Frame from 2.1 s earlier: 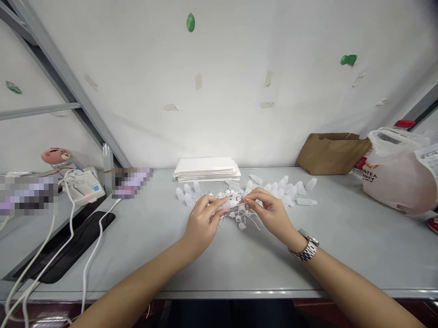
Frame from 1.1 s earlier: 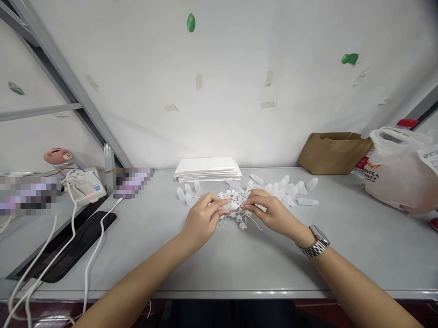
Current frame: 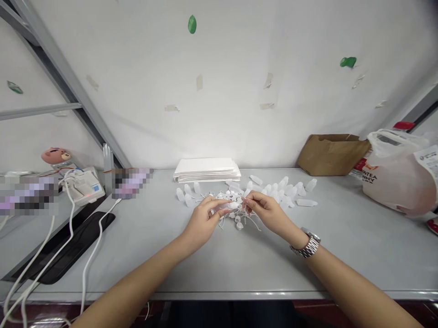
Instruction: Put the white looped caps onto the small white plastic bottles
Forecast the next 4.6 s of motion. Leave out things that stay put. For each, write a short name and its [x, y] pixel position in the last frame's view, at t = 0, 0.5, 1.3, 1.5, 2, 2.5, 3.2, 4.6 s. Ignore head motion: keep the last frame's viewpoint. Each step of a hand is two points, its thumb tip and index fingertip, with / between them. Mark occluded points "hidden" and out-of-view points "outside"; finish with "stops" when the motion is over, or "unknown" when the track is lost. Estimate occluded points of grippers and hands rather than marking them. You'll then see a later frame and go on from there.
right hand: [245, 198]/[247, 210] [245, 202]/[245, 214] [244, 198]/[245, 204] [245, 198]/[246, 205] [242, 200]/[246, 210] [249, 193]/[249, 201] [242, 200]/[247, 210] [246, 197]/[246, 204]

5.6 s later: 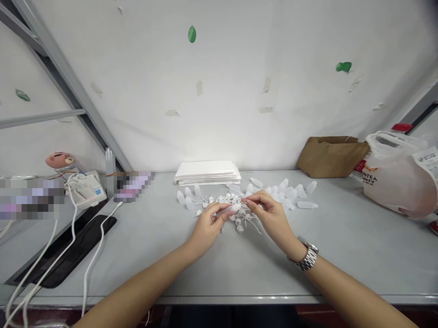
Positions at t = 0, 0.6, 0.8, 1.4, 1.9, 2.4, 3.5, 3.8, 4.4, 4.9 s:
small white plastic bottle: [228, 210] [228, 209] [228, 209] [228, 212] [226, 215] [227, 211] [214, 186] stops
white looped cap: [236, 207] [235, 206] [236, 206] [237, 209] [236, 214] [234, 207] [215, 179] stops
left hand: [232, 211]/[234, 208] [231, 210]/[233, 208] [231, 210]/[234, 208] [230, 213]/[234, 209] [230, 216]/[232, 217] [230, 208]/[231, 211] [198, 182]/[204, 182] [195, 180]/[202, 182] [208, 192]/[212, 191] [216, 198]/[217, 191]
right hand: [247, 200]/[245, 203] [253, 195]/[248, 198] [250, 196]/[247, 200] [247, 202]/[247, 209] [245, 208]/[247, 215] [250, 193]/[248, 202] [213, 173]/[217, 178] [217, 170]/[217, 170] [241, 231]/[237, 226] [240, 200]/[236, 200]

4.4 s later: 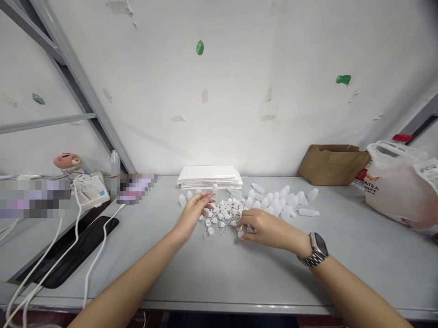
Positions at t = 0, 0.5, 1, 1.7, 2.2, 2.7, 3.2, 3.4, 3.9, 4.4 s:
small white plastic bottle: hidden hidden [189, 201] [200, 198] [213, 205] [219, 207] [230, 221] stops
left hand: [210, 196]/[214, 196] [218, 203]/[219, 196] [196, 193]/[180, 195] [207, 199]/[204, 200] [211, 200]/[214, 198] [229, 211]/[229, 202] [237, 231]/[230, 202] [237, 230]/[230, 202] [235, 228]/[229, 201] [232, 225]/[225, 196]
right hand: [242, 237]/[238, 232] [242, 205]/[238, 205] [245, 202]/[237, 200] [241, 206]/[235, 209] [241, 204]/[235, 196] [241, 205]/[237, 204] [236, 208]/[234, 211] [236, 209]/[233, 213] [232, 216]/[228, 214] [233, 217]/[228, 214]

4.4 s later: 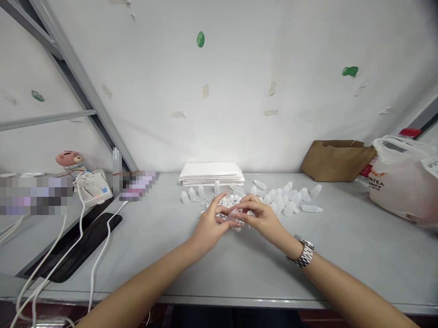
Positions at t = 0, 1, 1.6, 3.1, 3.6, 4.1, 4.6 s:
small white plastic bottle: [232, 215] [209, 193] [234, 214] [229, 211] [230, 211] [231, 215] [236, 223]
white looped cap: hidden [235, 219] [238, 211] [236, 210] [237, 209] [239, 212] [245, 222]
left hand: [235, 221]/[227, 192] [214, 194]/[213, 187] [236, 219]/[239, 211] [229, 216]/[236, 202] [229, 215]/[234, 205] [234, 218]/[238, 209] [239, 227]/[245, 218]
right hand: [236, 213]/[231, 210] [239, 219]/[238, 227] [243, 206]/[242, 212] [240, 214]/[238, 219] [241, 202]/[243, 221] [248, 196]/[239, 190] [245, 202]/[241, 203]

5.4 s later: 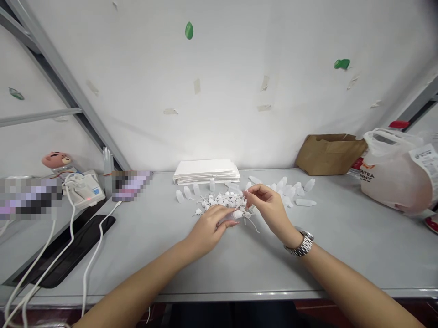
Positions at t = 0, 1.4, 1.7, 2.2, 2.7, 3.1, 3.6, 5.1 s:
small white plastic bottle: [230, 217] [222, 210] [222, 211] [222, 210] [222, 211] [222, 211] [224, 212] [222, 208]
white looped cap: [238, 214] [230, 204] [230, 205] [229, 205] [230, 206] [229, 207] [231, 208] [228, 203]
left hand: [234, 221]/[239, 211] [229, 212]/[229, 204] [228, 212]/[229, 204] [227, 212]/[228, 204] [227, 212]/[229, 204] [227, 212]/[229, 205] [231, 215]/[233, 213] [227, 208]/[231, 207]
right hand: [245, 191]/[248, 196] [243, 194]/[244, 204] [241, 195]/[241, 204] [241, 195]/[240, 204] [241, 196]/[238, 203] [238, 197]/[239, 207] [239, 199]/[240, 212] [240, 191]/[239, 197]

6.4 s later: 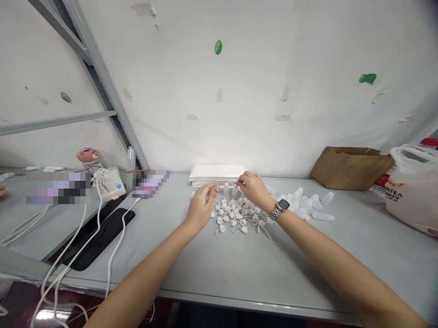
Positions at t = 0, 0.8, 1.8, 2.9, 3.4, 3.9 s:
small white plastic bottle: [196, 197] [196, 197] [194, 192] [219, 197] [219, 195] [222, 197]
left hand: [215, 189]/[218, 186] [216, 196]/[217, 191] [199, 193]/[194, 195] [219, 191]/[215, 183] [227, 195]/[227, 195] [230, 198]/[230, 199]
right hand: [237, 181]/[238, 185] [252, 208]/[251, 209] [247, 211]/[245, 206] [250, 197]/[255, 200] [252, 196]/[251, 200] [254, 197]/[247, 195]

